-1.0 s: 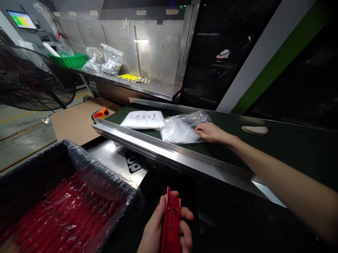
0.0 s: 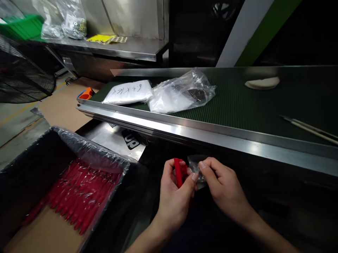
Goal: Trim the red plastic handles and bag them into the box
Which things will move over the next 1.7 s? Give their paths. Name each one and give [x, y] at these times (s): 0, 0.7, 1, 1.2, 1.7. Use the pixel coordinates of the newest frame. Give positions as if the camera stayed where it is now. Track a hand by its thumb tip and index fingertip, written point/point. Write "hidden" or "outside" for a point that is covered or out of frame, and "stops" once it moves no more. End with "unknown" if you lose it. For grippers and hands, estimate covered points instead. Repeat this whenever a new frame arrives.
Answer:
red plastic handle: [179, 174] [222, 169] [215, 179] [211, 185] [205, 178]
small clear plastic bag: [196, 169] [206, 184] [199, 173] [197, 172] [190, 169]
left hand: [197, 170]/[184, 165] [192, 181]/[190, 166] [187, 168]/[185, 172] [190, 167]/[190, 171] [192, 177]/[195, 176]
right hand: [200, 163]/[202, 176] [234, 177]/[226, 170] unknown

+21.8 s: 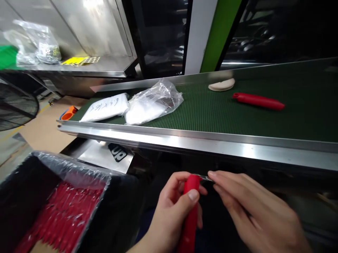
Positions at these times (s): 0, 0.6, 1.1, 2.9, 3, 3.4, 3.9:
red plastic handle: [190, 212] [189, 211] [189, 210] [178, 185] [181, 197] [187, 210] [197, 222]
slim metal utility knife: [208, 179] [203, 178] [203, 176] hidden [216, 194] [205, 181] [224, 162]
left hand: [197, 189]/[196, 182] [195, 188]/[197, 188] [195, 188]/[198, 189] [178, 155]/[188, 166] [196, 174]/[191, 172] [208, 203]/[197, 191] [215, 234]/[206, 210]

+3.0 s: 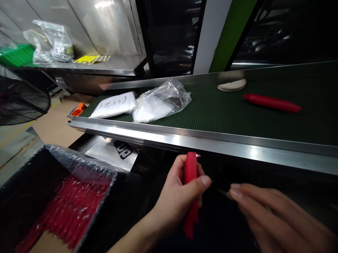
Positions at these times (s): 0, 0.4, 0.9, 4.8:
red plastic handle: [191, 195] [196, 208] [208, 221] [222, 99]
slim metal utility knife: [228, 195] [215, 181] [236, 162] hidden
left hand: [207, 173]/[200, 171] [221, 203]/[208, 190] [230, 234]/[218, 210] [235, 101]/[231, 95]
right hand: [250, 208]/[233, 195] [243, 200]/[220, 183] [252, 186]/[238, 171] unknown

